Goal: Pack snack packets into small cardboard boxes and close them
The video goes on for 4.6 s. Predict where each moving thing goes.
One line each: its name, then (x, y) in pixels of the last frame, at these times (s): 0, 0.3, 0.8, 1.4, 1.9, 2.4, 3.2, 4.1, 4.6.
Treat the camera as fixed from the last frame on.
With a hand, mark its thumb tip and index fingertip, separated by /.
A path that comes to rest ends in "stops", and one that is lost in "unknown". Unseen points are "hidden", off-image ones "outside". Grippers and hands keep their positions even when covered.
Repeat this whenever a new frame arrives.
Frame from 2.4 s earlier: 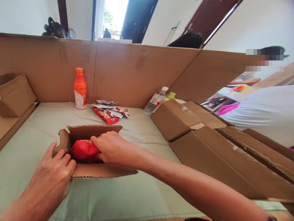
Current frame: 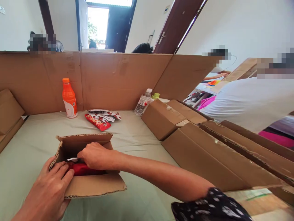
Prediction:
small cardboard box: (87, 165) (89, 166) (91, 166) (93, 165) (92, 169) (93, 166) (94, 163) (92, 173) (93, 168)
white and brown snack packet: (74, 160) (80, 161) (87, 165) (87, 165) (87, 165) (87, 165) (87, 165) (87, 165) hidden
white and brown snack packet: hidden hidden (97, 112) (109, 99) (76, 171) (81, 170) stops
left hand: (63, 190)/(74, 173) (61, 189)/(75, 165) unknown
right hand: (86, 160)/(84, 163) (85, 161)/(80, 162) (96, 112)/(96, 110) (117, 106)/(113, 107) (97, 165)/(95, 169) unknown

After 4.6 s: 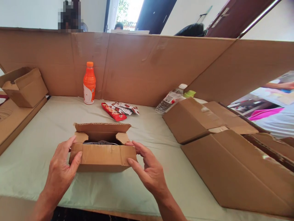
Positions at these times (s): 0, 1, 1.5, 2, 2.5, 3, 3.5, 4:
small cardboard box: (102, 149) (101, 152) (111, 145) (165, 125) (170, 112) (169, 120) stops
small cardboard box: (26, 87) (26, 87) (26, 87) (26, 87) (26, 87) (26, 87) (29, 92) (69, 125)
left hand: (77, 151)/(77, 137) (75, 165)/(80, 147) (88, 146)/(98, 135) (162, 111)/(161, 105) (170, 125)/(170, 118) (101, 154)/(107, 148) (30, 82)/(23, 77) (45, 129)/(50, 130)
right hand: (130, 158)/(130, 143) (122, 167)/(115, 146) (134, 162)/(131, 143) (172, 134)/(183, 126) (173, 117)/(182, 113) (134, 161)/(131, 152) unknown

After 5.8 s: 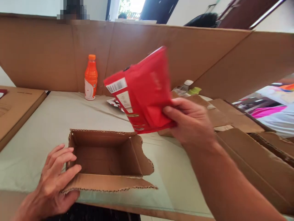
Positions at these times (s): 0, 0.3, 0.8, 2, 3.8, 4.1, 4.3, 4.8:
small cardboard box: (108, 160) (106, 166) (100, 162) (103, 162) (114, 153) (113, 161) (110, 161) (110, 159)
red snack packet: (121, 116) (122, 136) (99, 161) (95, 163) (113, 157) (112, 158) (112, 157) (108, 158)
white and brown snack packet: hidden hidden hidden hidden hidden (106, 134) (107, 137) (97, 144)
left hand: (71, 179)/(81, 171) (71, 176)/(78, 175) (69, 174)/(77, 177) (74, 173)/(82, 177) (91, 185)/(97, 177) (89, 185)/(94, 176) (90, 185)/(92, 176) (89, 189)/(91, 178)

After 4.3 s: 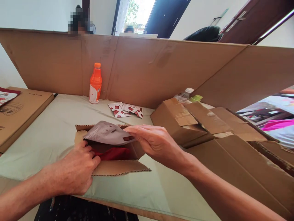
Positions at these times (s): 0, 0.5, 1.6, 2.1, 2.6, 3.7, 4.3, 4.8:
red snack packet: (112, 153) (109, 154) (107, 158) stops
white and brown snack packet: (108, 134) (98, 142) (104, 151) stops
white and brown snack packet: (134, 110) (134, 110) (132, 106) (166, 90) (105, 141) (103, 147) stops
white and brown snack packet: (119, 110) (119, 110) (119, 110) (119, 110) (119, 110) (115, 106) (119, 107) (166, 93)
right hand: (133, 132)/(122, 135) (120, 138)/(113, 143) (127, 108)/(129, 107) (159, 100)/(152, 100) (122, 141)/(110, 146) (115, 110)/(115, 107) (119, 113)/(121, 110) (163, 109)/(156, 106)

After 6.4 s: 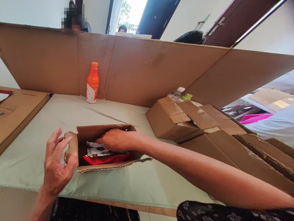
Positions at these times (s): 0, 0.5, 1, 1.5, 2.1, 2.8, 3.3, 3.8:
small cardboard box: (107, 149) (111, 149) (112, 149) (108, 150) (100, 145) (209, 171) (216, 155) (210, 160)
white and brown snack packet: (96, 145) (107, 142) stops
left hand: (72, 150)/(72, 138) (74, 164)/(81, 149) (85, 163)/(85, 147) (83, 157)/(81, 139) (72, 160)/(79, 143) (161, 137)/(182, 141) (175, 152)/(180, 140) (113, 164)/(117, 154)
right hand: (107, 144)/(98, 144) (138, 136)/(129, 136) (138, 145)/(124, 141) (124, 149)/(118, 131) (118, 157)/(112, 137) (217, 197)/(248, 188) (208, 165)/(236, 157) (152, 198)/(147, 191)

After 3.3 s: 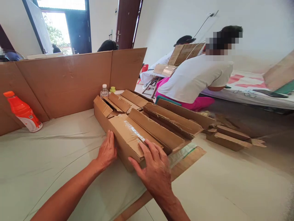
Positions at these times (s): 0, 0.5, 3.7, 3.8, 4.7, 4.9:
small cardboard box: (133, 141) (132, 147) (129, 146) (125, 144) (120, 141) (121, 141)
white and brown snack packet: (24, 200) (24, 200) (24, 200) (24, 200) (122, 133) (121, 134)
left hand: (120, 149)/(119, 136) (74, 201)/(76, 184) unknown
right hand: (130, 154)/(137, 139) (112, 220)/(105, 215) (120, 157)/(114, 145) (118, 161)/(110, 147) (124, 141)/(121, 133) (121, 138)/(122, 135)

